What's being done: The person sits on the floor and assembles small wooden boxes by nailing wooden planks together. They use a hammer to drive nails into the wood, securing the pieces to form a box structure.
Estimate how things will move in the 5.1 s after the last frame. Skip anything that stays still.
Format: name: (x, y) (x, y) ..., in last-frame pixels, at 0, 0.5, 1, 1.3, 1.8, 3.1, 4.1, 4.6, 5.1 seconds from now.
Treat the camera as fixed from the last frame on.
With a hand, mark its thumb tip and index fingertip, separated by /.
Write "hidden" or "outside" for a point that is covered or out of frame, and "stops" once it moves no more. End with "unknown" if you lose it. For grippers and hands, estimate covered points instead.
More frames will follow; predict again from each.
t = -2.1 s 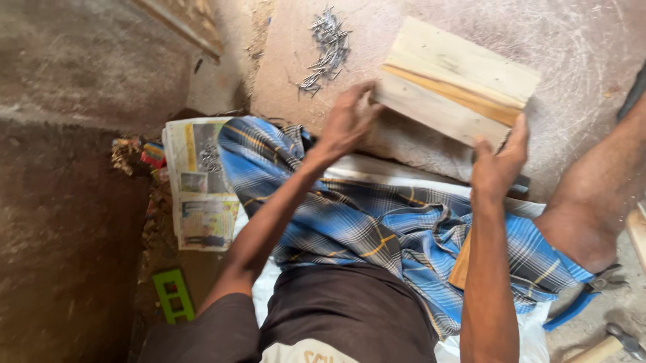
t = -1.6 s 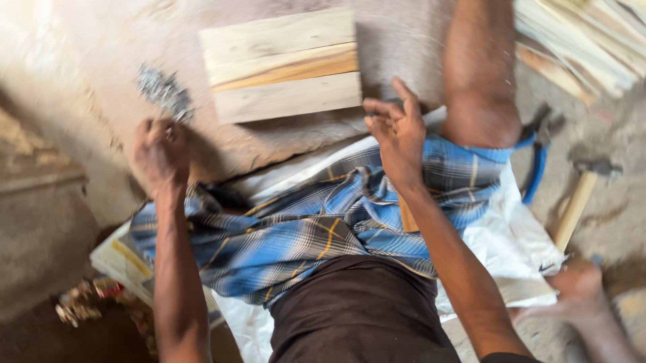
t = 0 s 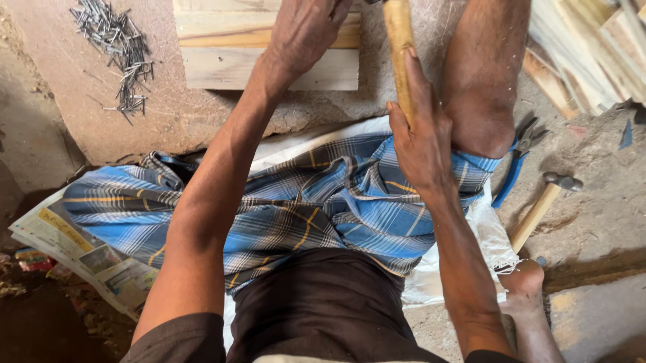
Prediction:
wooden box with striped plank base: hidden (265, 35) (269, 32) (268, 27) (265, 12) (265, 12) (255, 30) (253, 38) (247, 49)
square-headed hammer with wooden handle: (401, 45) (430, 47) (405, 47) (453, 56) (401, 105) (379, 90) (379, 63) (438, 101) (532, 155)
right hand: (390, 105)/(417, 54) (416, 106)/(451, 53) (401, 93)/(425, 41) (391, 101)/(417, 63) (379, 153)/(423, 105) (359, 144)/(394, 94) (377, 127)/(394, 81) (399, 132)/(424, 101) (421, 132)/(443, 101)

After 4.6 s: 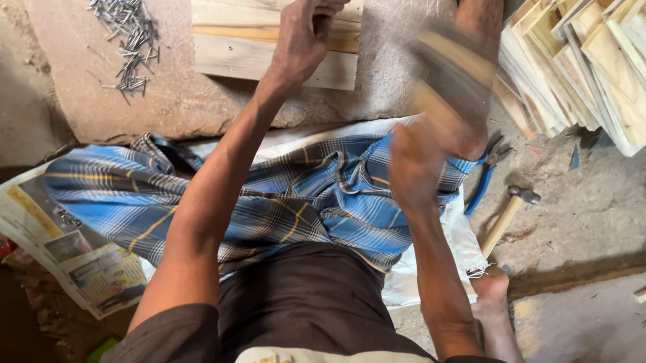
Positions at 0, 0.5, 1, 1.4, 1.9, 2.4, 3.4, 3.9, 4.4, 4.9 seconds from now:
wooden box with striped plank base: (273, 35) (270, 41) (289, 4) (289, 4) (289, 4) (289, 4) (266, 18) (260, 29) (253, 24) (274, 9)
square-headed hammer with wooden handle: (440, 96) (520, 147) (390, 125) (379, 121) (362, 121) (368, 125) (384, 72) (525, 209) (514, 203) (510, 122)
left hand: (327, 21)/outside (318, 22)/outside outside (107, 32)/(92, 21) (130, 19)/(119, 19) (351, 34)/(352, 12) (342, 37)/(336, 29) (322, 36)/(335, 11) (306, 27)/outside (270, 24)/outside
right hand: (403, 124)/(428, 94) (422, 128)/(442, 99) (372, 169)/(397, 131) (358, 159)/(384, 122) (350, 153)/(373, 116) (353, 146)/(380, 106) (371, 121)/(395, 87) (395, 137)/(409, 134) (386, 122)/(398, 109) (414, 169)/(452, 156)

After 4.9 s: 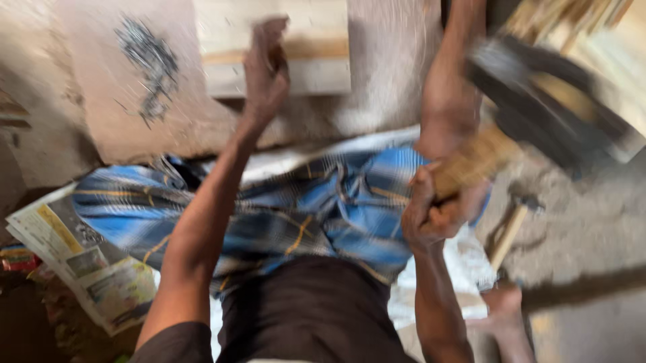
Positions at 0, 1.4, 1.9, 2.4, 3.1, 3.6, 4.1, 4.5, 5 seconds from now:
wooden box with striped plank base: (278, 45) (304, 10) (294, 38) (270, 43) hidden hidden hidden hidden hidden
square-headed hammer with wooden handle: (505, 136) (370, 154) (446, 130) (352, 159) (375, 177) stops
left hand: (277, 58)/(281, 27) outside (259, 24)/(258, 6) (233, 33)/(228, 12) (343, 110)/(314, 33) unknown
right hand: (413, 183)/(449, 169) (359, 198)/(385, 164) (402, 168)/(441, 144) (355, 205)/(378, 164) outside unknown

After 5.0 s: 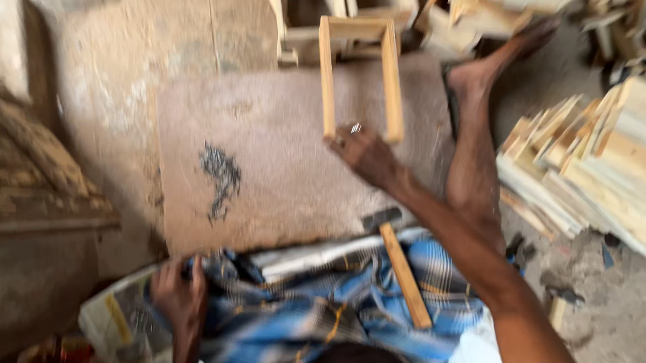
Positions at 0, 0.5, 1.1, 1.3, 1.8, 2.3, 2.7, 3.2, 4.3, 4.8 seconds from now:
square-headed hammer with wooden handle: (402, 267) (402, 267) (407, 263) (402, 266) (441, 251) (436, 211) (290, 180) (385, 279) (390, 294) (390, 294)
rectangular wooden frame: (360, 81) (333, 165) (337, 196) (339, 199) (331, 203) (338, 201) (333, 199) (324, 183) (342, 197) (342, 197)
left hand: (199, 262)/(191, 258) (310, 161)/(294, 152) (303, 187)/(287, 171) (304, 187)/(287, 169) (339, 193)/(348, 157) (351, 190)/(350, 178) (357, 190)/(346, 170) (342, 209)/(336, 197) (338, 277)/(334, 264) (364, 283)/(359, 267)
right hand: (342, 147)/(327, 140) (354, 258)/(349, 245) (395, 275)/(407, 242) (391, 280)/(401, 245) (426, 276)/(454, 245) (413, 250)/(429, 230) (310, 225)/(296, 202) (369, 291)/(382, 253) outside outside

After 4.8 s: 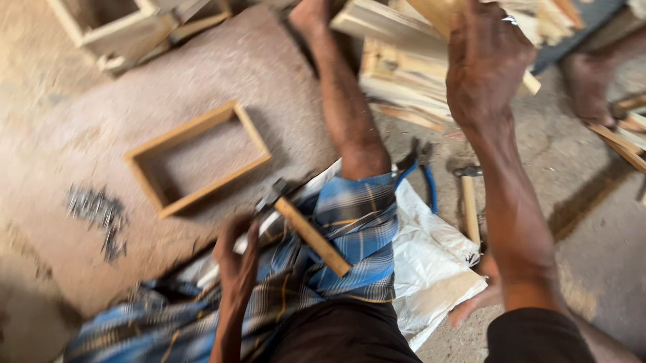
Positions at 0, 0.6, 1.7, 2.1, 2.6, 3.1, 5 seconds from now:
square-headed hammer with wooden handle: (306, 230) (306, 230) (306, 230) (306, 230) (306, 230) (306, 230) (256, 197)
set of pale and orange wooden planks: (429, 25) (215, 143) (185, 154) (179, 162) (182, 164) (186, 156) hidden
left hand: (258, 224)/(251, 214) (163, 169)/(149, 144) (141, 186)/(108, 173) (159, 220)/(135, 203) (147, 218)/(138, 210) (77, 267)/(70, 252) unknown
right hand: (463, 31)/(462, 14) (244, 158)/(250, 145) (246, 138)/(246, 128) (249, 164)/(235, 146) (248, 161)/(237, 150) (252, 162)/(245, 154) (266, 214)/(259, 177)

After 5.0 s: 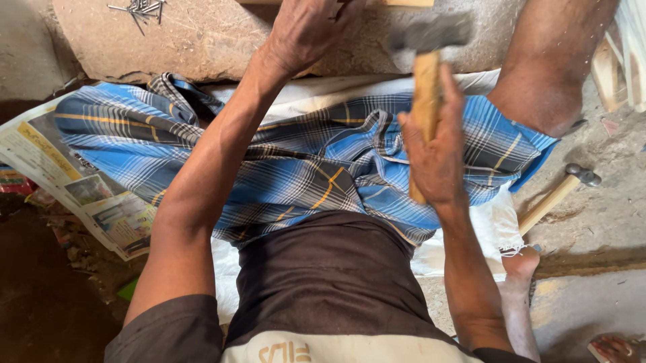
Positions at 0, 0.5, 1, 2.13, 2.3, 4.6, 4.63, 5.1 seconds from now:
square-headed hammer with wooden handle: (427, 96) (430, 66) (545, 211) (390, 198) (390, 198) (419, 80) (420, 78) outside
right hand: (401, 118)/(444, 70) (404, 91)/(429, 54) (431, 128)/(442, 118) (374, 90)/(391, 54) (354, 18)/(353, 10) (378, 109)/(401, 65) (380, 108)/(407, 62) (406, 62)/(445, 9)

